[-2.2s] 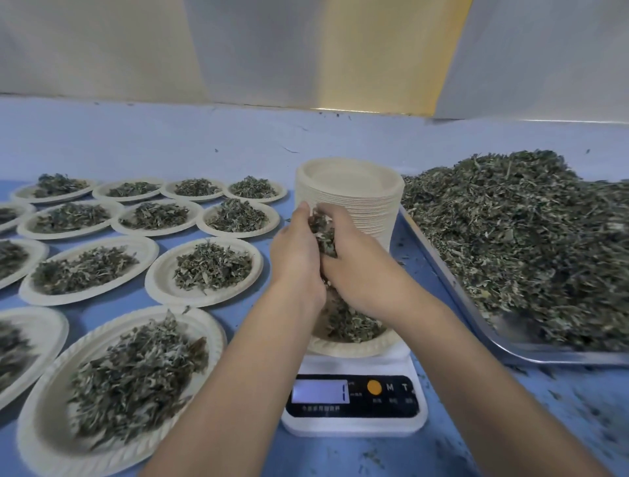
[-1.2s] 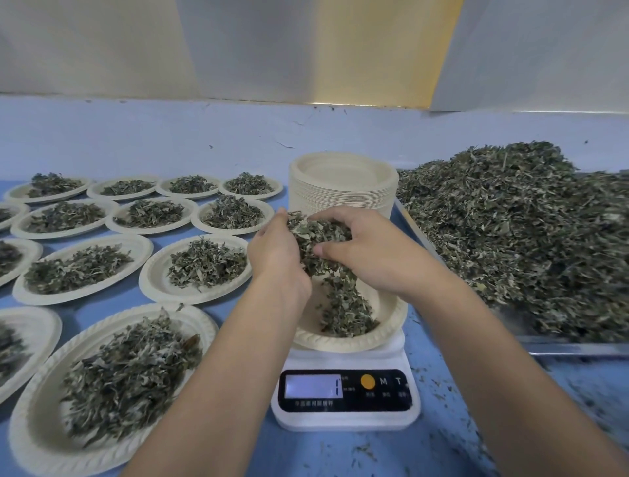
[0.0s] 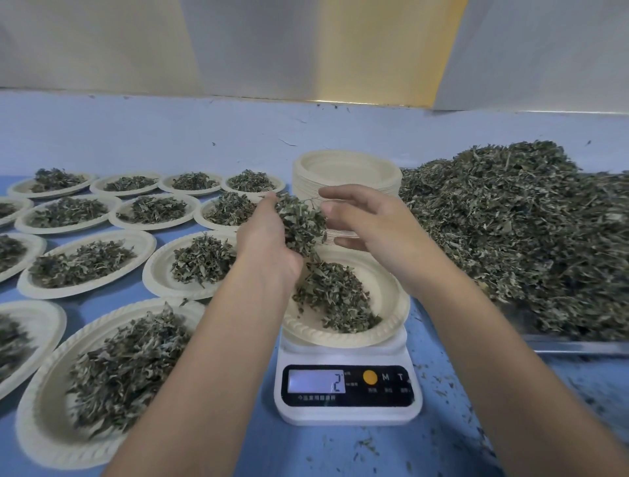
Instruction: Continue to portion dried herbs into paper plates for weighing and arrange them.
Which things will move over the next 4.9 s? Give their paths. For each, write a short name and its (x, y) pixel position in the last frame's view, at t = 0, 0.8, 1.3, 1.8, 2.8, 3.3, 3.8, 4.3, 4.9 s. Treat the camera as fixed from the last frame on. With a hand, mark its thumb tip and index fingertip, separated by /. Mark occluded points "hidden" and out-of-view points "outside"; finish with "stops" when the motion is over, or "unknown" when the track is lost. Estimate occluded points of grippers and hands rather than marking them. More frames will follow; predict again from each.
handful of dried herbs: (300, 224) (311, 215) (308, 221) (286, 227) (289, 224) (288, 224) (284, 224) (285, 224) (395, 181)
left hand: (277, 193)/(293, 197) (292, 181)/(302, 185) (282, 188)/(297, 193) (265, 187)/(269, 199) (266, 184)/(274, 192) (266, 188)/(273, 195) (266, 186)/(275, 191) (265, 188)/(267, 195) (380, 137)/(396, 154)
right hand: (320, 208)/(312, 191) (299, 219)/(309, 200) (319, 215)/(325, 201) (337, 216)/(346, 211) (337, 209)/(344, 215) (335, 211)/(342, 218) (336, 216)/(342, 222) (340, 218)/(333, 226) (421, 165)/(376, 168)

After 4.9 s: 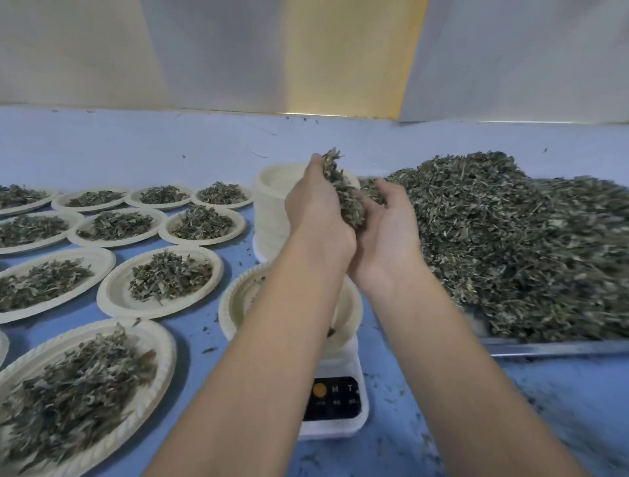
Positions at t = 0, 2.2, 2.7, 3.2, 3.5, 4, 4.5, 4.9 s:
paper plate with dried herbs: (270, 300) (270, 300) (270, 300) (270, 300) (270, 300) (294, 309) (292, 303) (234, 275)

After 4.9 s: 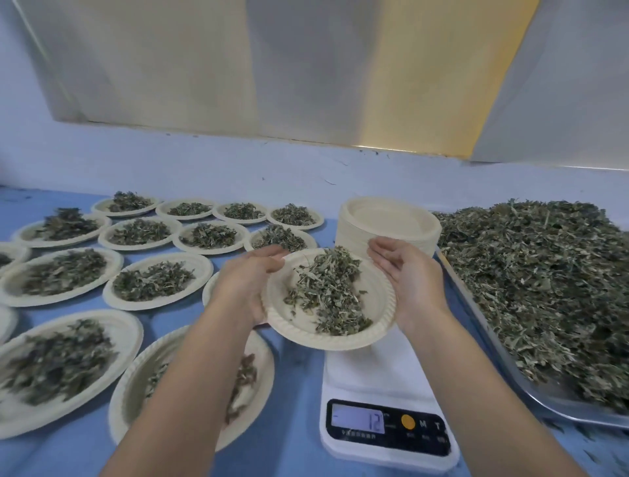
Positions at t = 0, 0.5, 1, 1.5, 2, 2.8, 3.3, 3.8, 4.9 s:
paper plate with dried herbs: (329, 298) (187, 238) (141, 219) (74, 189) (77, 193) (80, 198) stops
left hand: (282, 268)/(286, 250) (121, 223)/(123, 207) (86, 223)/(87, 226) (44, 194)/(47, 198) unknown
right hand: (386, 254)/(374, 240) (233, 234)/(230, 238) (178, 221)/(173, 221) (122, 193)/(118, 196) (100, 194)/(92, 193) (94, 194)/(84, 191) (125, 190)/(114, 185) (238, 172)/(225, 168) (385, 229)/(377, 233)

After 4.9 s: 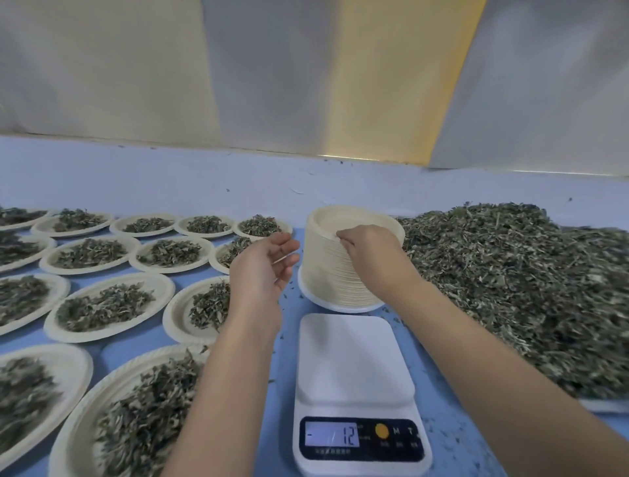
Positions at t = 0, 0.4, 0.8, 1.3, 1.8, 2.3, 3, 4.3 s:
paper plate: (355, 223) (354, 208) (338, 221) (375, 288) (356, 348) (352, 354) (369, 353) (369, 353)
left hand: (278, 248)/(290, 235) (291, 250)/(303, 242) (287, 237)/(295, 254) (298, 245)/(306, 260) (293, 289)/(287, 317) (296, 294)/(284, 316) (394, 270)/(413, 286) (459, 258)/(475, 276)
right hand: (351, 238)/(344, 242) (355, 237)/(342, 222) (320, 270)/(314, 250) (432, 248)/(420, 252) (409, 291)/(410, 312) (403, 301)/(409, 324) (456, 313)/(480, 293) (480, 297)/(496, 297)

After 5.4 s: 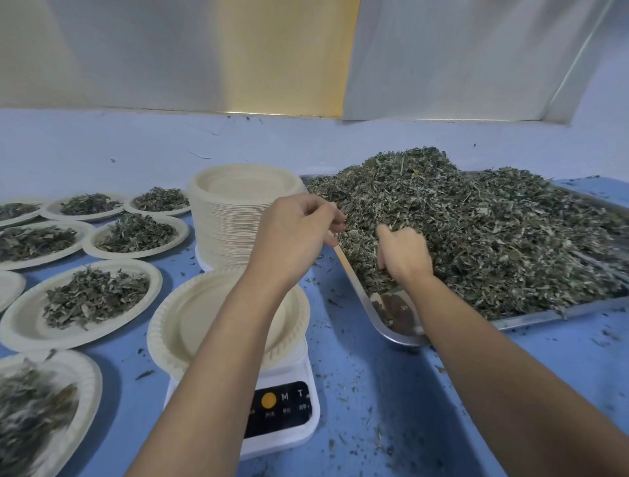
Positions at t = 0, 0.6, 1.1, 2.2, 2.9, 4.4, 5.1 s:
handful of dried herbs: hidden hidden hidden hidden (383, 231) (236, 274) (239, 284)
left hand: (328, 206)/(348, 219) (326, 208)/(344, 221) (326, 209)/(345, 223) (321, 211)/(337, 224) (311, 219)/(329, 228) (217, 206)/(234, 236) (193, 231)/(208, 243)
right hand: (383, 230)/(378, 261) (374, 239)/(369, 257) (390, 253)/(381, 260) (357, 250)/(352, 247) (392, 221)/(381, 224) (226, 268)/(219, 254) (226, 289)/(216, 256)

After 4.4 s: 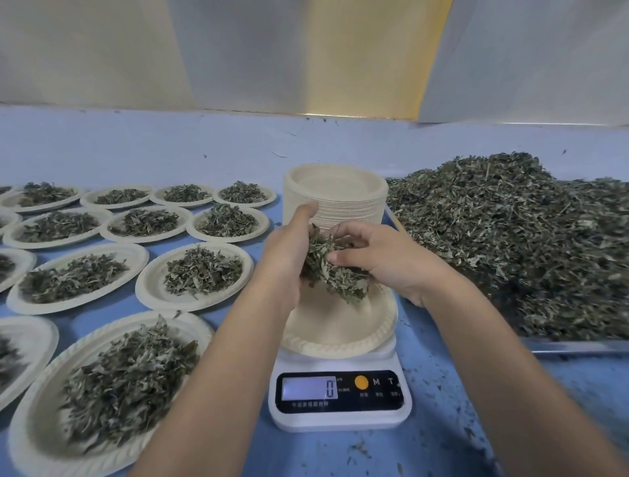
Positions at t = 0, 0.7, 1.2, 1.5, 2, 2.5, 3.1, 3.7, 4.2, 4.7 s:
handful of dried herbs: (331, 264) (333, 273) (280, 239) (287, 238) (302, 244) (302, 247) (313, 241) (296, 226) (298, 225) (309, 232)
left hand: (319, 200)/(326, 229) (292, 222)/(306, 233) (267, 215)/(282, 220) (277, 214)/(292, 218) (299, 219)/(316, 216) (318, 224)/(330, 220) (302, 210)/(319, 223) (279, 199)/(302, 225) (282, 201)/(305, 225) (298, 204)/(323, 231)
right hand: (325, 257)/(322, 243) (326, 276)/(318, 245) (319, 282)/(310, 242) (331, 256)/(319, 238) (330, 244)/(320, 237) (338, 235)/(327, 229) (306, 242)/(307, 225) (335, 232)/(336, 226) (327, 236)/(325, 253) (332, 227)/(327, 222)

